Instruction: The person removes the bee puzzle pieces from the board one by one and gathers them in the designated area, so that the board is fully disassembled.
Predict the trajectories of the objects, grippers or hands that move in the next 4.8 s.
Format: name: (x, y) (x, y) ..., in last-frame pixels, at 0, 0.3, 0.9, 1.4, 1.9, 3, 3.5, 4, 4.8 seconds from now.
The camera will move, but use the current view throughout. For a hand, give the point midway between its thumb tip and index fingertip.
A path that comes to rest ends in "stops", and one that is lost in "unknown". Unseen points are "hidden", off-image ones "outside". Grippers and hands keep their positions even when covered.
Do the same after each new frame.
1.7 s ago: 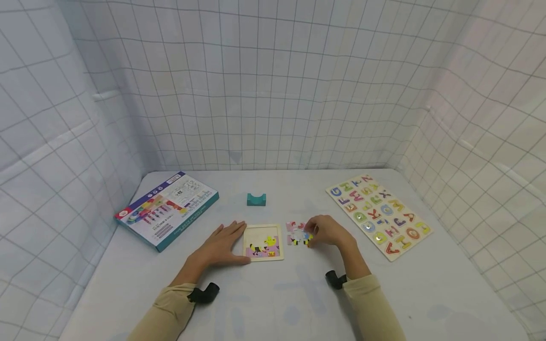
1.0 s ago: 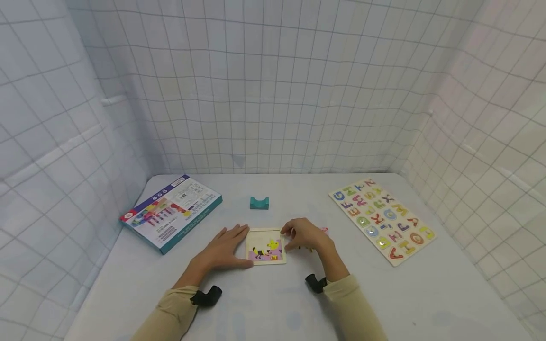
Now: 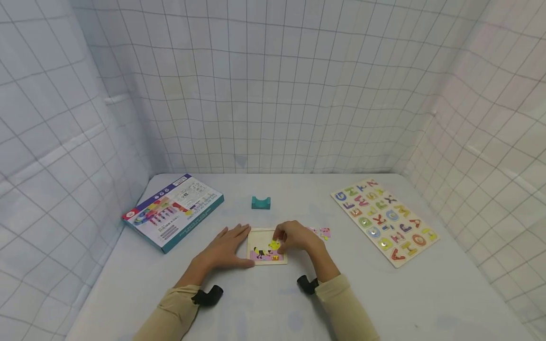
yellow bee face puzzle piece: (275, 245) (275, 244) (274, 242) (282, 240) (303, 239) (327, 244) stops
right hand: (267, 246) (267, 246) (267, 245) (275, 241) (295, 240) (319, 245) (318, 245) (314, 241) (280, 240)

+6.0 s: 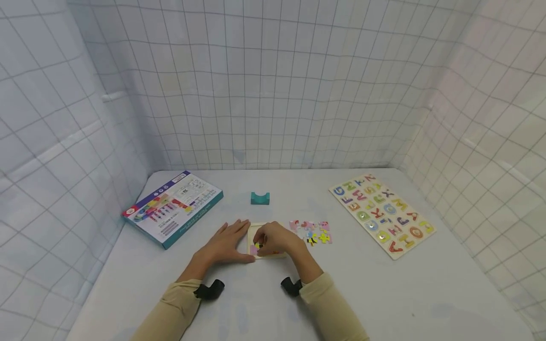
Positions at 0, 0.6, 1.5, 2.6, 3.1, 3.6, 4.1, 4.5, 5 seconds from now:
pink corner puzzle piece with bee stripes: (256, 248) (256, 248) (257, 248) (265, 244) (282, 243) (296, 248) (297, 251) (298, 251) hidden
right hand: (248, 249) (249, 249) (247, 249) (256, 245) (274, 245) (287, 250) (289, 253) (288, 252) (267, 247)

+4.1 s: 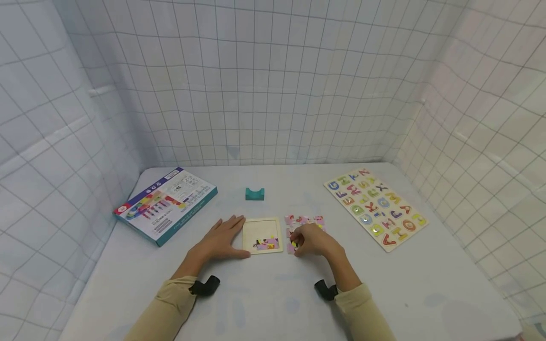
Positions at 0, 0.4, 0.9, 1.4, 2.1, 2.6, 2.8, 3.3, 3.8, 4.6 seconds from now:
pink edge puzzle piece with bee legs: (260, 245) (260, 245) (260, 245) (260, 245) (262, 245) (261, 245) (261, 244) (266, 241) (284, 238) (307, 245)
right hand: (284, 249) (283, 247) (262, 243) (251, 245) (252, 248) (252, 248) (253, 247) (258, 242) (275, 240) (300, 246)

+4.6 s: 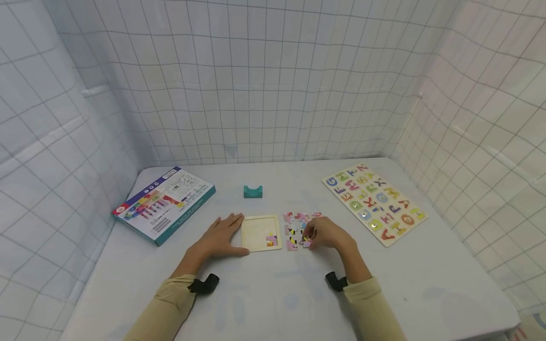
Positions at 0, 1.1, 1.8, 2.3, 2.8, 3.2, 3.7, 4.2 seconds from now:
pink corner puzzle piece with orange patch: (272, 241) (272, 241) (272, 241) (272, 241) (272, 241) (272, 240) (273, 240) (302, 238)
right hand: (298, 243) (298, 244) (278, 239) (266, 238) (264, 240) (263, 240) (264, 240) (293, 239)

